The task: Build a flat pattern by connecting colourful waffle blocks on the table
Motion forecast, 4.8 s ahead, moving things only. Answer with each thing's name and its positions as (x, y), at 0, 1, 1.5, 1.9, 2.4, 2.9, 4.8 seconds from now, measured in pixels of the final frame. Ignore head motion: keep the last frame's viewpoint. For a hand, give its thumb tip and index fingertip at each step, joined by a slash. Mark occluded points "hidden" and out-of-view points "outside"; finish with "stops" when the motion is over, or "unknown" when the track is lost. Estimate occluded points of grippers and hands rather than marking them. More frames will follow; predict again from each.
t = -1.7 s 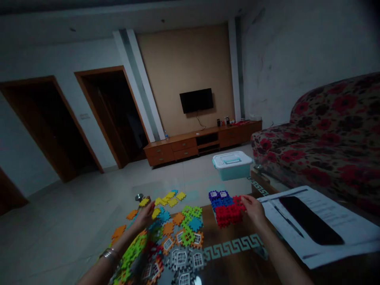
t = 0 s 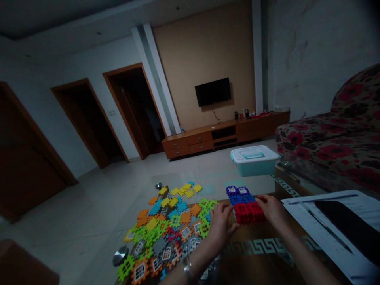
grey window waffle block: hidden (196, 243) (204, 233) (215, 232) (266, 237) (267, 236) hidden
grey window waffle block: hidden hidden hidden (199, 233) (253, 244) (253, 236) hidden
grey window waffle block: hidden hidden hidden hidden (217, 248) (217, 248) (270, 231)
left hand: (237, 227)/(235, 208) (190, 284)/(193, 254) (187, 263)/(193, 234) (200, 240)/(205, 241) (238, 244)/(246, 234) (251, 247)/(261, 244) (251, 245)/(258, 237)
right hand: (257, 198)/(256, 200) (200, 252)/(196, 239) (202, 229)/(206, 231) (210, 228)/(213, 233) (272, 232)/(269, 230) (279, 247)/(263, 233) (279, 242)/(268, 229)

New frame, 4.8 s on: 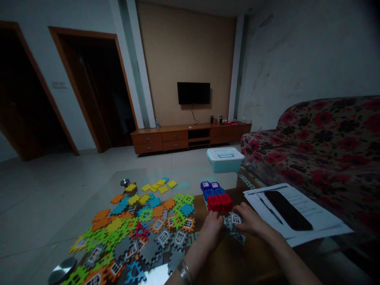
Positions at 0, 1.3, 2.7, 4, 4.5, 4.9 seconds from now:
grey window waffle block: (235, 219) (222, 223) hidden hidden hidden hidden
grey window waffle block: (179, 238) (179, 238) (216, 208) (231, 220) (233, 223) (233, 223)
grey window waffle block: (94, 256) (94, 256) (94, 256) (94, 256) (94, 256) (79, 252)
left hand: (221, 232)/(226, 224) (210, 225)/(213, 218) (162, 233)/(168, 223) unknown
right hand: (242, 226)/(234, 216) (225, 225)/(219, 219) (220, 205)/(217, 200) (234, 215)/(232, 212) (182, 242)/(177, 238) (166, 230)/(162, 225)

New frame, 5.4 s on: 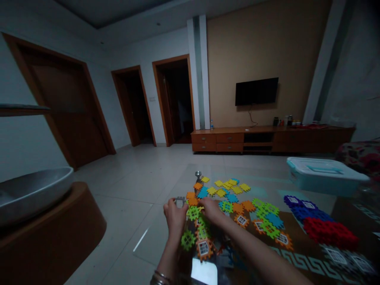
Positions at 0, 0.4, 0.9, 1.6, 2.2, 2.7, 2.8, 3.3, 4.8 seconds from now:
grey window waffle block: (180, 202) (181, 201) (193, 201) (263, 215) (346, 250) (343, 249) (343, 250) (334, 248) (334, 248)
grey window waffle block: hidden hidden (220, 225) (303, 229) (367, 250) (363, 254) (361, 254) stops
orange window waffle block: (283, 239) (283, 239) (283, 239) (283, 239) (283, 239) (283, 239) (283, 239) (283, 239) (287, 245)
left hand: (184, 205)/(176, 200) (186, 202)/(180, 200) (199, 202)/(192, 198) (266, 224)/(262, 209) (336, 259)/(342, 251) (335, 259)/(340, 249) (333, 257)/(336, 246) (332, 258)/(328, 242) (259, 236)/(252, 222)
right hand: (205, 212)/(198, 209) (220, 214)/(214, 213) (225, 245)/(221, 229) (302, 224)/(295, 220) (372, 251)/(369, 247) (375, 261)/(370, 255) (377, 268)/(366, 254) (377, 272)/(357, 248) (285, 240)/(282, 237)

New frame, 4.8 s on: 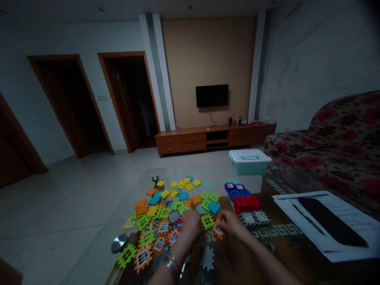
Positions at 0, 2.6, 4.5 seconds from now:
orange window waffle block: (218, 230) (270, 239) (270, 239)
orange window waffle block: (163, 227) (163, 227) (276, 220)
right hand: (219, 225)/(218, 223) (190, 224)/(184, 227) (278, 225)/(278, 220)

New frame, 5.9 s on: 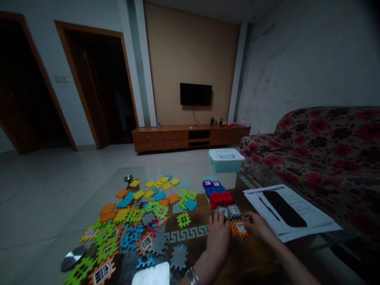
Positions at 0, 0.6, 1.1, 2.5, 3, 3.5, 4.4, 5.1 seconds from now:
orange window waffle block: (102, 272) (102, 272) (102, 272) (210, 212) (243, 227) (236, 230) (241, 231) (241, 231)
orange window waffle block: (146, 242) (146, 242) (146, 242) (164, 227) (232, 227) (231, 228) (228, 231) (228, 231)
left hand: (232, 233)/(229, 224) (230, 233)/(226, 223) (214, 226)/(214, 220) (154, 245)/(163, 229) (225, 235)/(229, 228) (224, 233)/(227, 231) (111, 262)/(106, 249) (119, 251)/(119, 231)
right hand: (246, 224)/(241, 218) (242, 220)/(234, 213) (231, 213)/(226, 208) (212, 221)/(207, 205) (250, 236)/(236, 216) (245, 233)/(233, 219) (160, 228)/(162, 215) (193, 212)/(193, 212)

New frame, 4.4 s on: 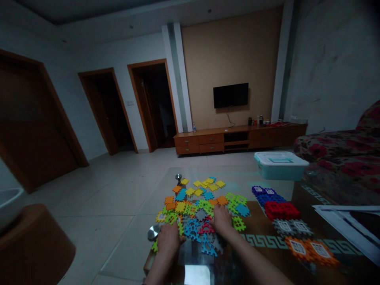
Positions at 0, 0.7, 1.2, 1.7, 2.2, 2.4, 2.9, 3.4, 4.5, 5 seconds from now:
orange window waffle block: hidden (250, 210) (324, 232) (318, 240) (316, 241) (315, 242) (318, 248) stops
orange window waffle block: hidden (184, 230) (190, 208) (288, 237) (294, 235) (295, 238) (298, 245) stops
left hand: (180, 240)/(175, 228) (185, 233)/(182, 216) (191, 210)/(190, 207) (280, 235)/(282, 228) (289, 237)/(288, 229) (294, 248)/(294, 233) (280, 236)/(271, 219) (171, 225)/(175, 217) (156, 227)/(157, 218) (181, 230)/(185, 223)
right hand: (213, 222)/(214, 211) (248, 213)/(247, 214) (322, 227)/(320, 229) (317, 233)/(318, 234) (321, 238)/(317, 236) (320, 241)/(315, 236) (315, 228)/(309, 227) (204, 215)/(199, 213) (181, 222)/(179, 224) unknown

